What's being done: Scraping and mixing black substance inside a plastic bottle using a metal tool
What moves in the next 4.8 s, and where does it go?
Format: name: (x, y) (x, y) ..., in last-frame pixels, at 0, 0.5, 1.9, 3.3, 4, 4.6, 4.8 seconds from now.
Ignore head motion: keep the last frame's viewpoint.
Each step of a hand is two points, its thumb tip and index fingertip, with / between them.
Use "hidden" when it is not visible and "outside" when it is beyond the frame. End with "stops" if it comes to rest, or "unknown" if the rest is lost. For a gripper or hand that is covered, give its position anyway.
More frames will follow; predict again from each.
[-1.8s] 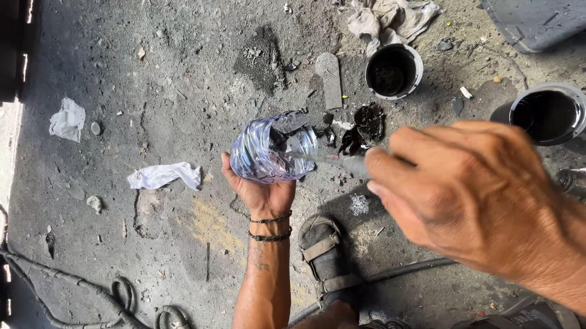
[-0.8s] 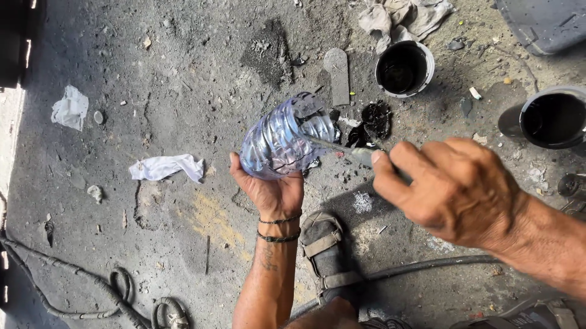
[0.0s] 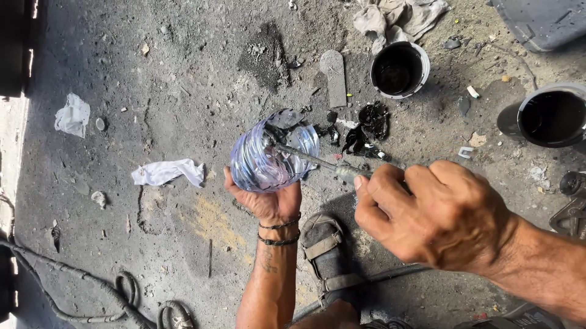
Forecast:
cut clear plastic bottle: (273, 154) (270, 144) (265, 152) (249, 154) (265, 168) (271, 166) (265, 175)
gray-handled screwdriver: (346, 171) (343, 162) (345, 165) (346, 131) (312, 187) (331, 169) (322, 185)
left hand: (228, 167)/(248, 136) (227, 166)/(240, 140) (219, 172)/(243, 132) (198, 182)/(217, 158) (213, 160)/(242, 144) (223, 165)/(254, 145) (226, 165)/(259, 141)
right hand: (375, 170)/(390, 182) (370, 157)/(370, 160) (380, 167)/(375, 170) (364, 145)/(374, 141) (333, 188)/(330, 185) (368, 178)/(370, 181) (357, 189)/(362, 198)

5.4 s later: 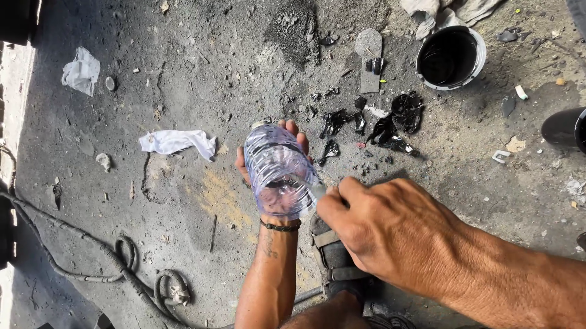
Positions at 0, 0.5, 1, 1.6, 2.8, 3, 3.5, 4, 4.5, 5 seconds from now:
cut clear plastic bottle: (278, 170) (281, 173) (288, 169) (212, 148) (275, 140) (272, 133) (273, 145) (274, 161) stops
gray-handled screwdriver: (317, 191) (316, 191) (318, 192) (381, 137) (369, 134) (377, 134) (431, 151) (325, 178) (313, 169) (311, 162)
left hand: (239, 152)/(280, 122) (245, 145)/(289, 123) (256, 139)/(281, 120) (201, 176)/(141, 159) (226, 133)/(243, 112) (227, 133)/(243, 123) (220, 119)/(245, 110) (221, 125)/(271, 111) (221, 127)/(259, 111) (221, 127)/(263, 110)
right hand: (352, 222)/(345, 211) (352, 210)/(359, 214) (354, 197)/(371, 208) (410, 154)/(422, 155) (399, 149)/(394, 137) (403, 154)/(398, 144) (480, 183)/(463, 151) (366, 208)/(349, 195) (339, 192)/(345, 191) (332, 180)/(339, 179)

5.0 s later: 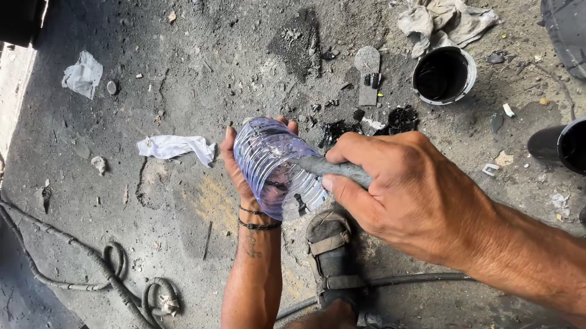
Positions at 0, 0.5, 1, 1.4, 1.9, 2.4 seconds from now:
cut clear plastic bottle: (277, 168) (270, 155) (269, 160) (272, 155) (309, 160) (315, 155)
gray-handled screwdriver: (316, 165) (412, 185) (478, 198) (480, 194) (342, 176) (356, 176)
left hand: (227, 132)/(268, 118) (217, 132)/(260, 114) (221, 134)/(267, 110) (233, 130)/(273, 106) (265, 133)/(297, 110) (271, 129)/(304, 111)
right hand: (335, 184)/(341, 183) (455, 204)/(441, 176) (521, 213)/(497, 196) (527, 206)/(505, 197) (370, 208)/(363, 195) (391, 205)/(395, 210)

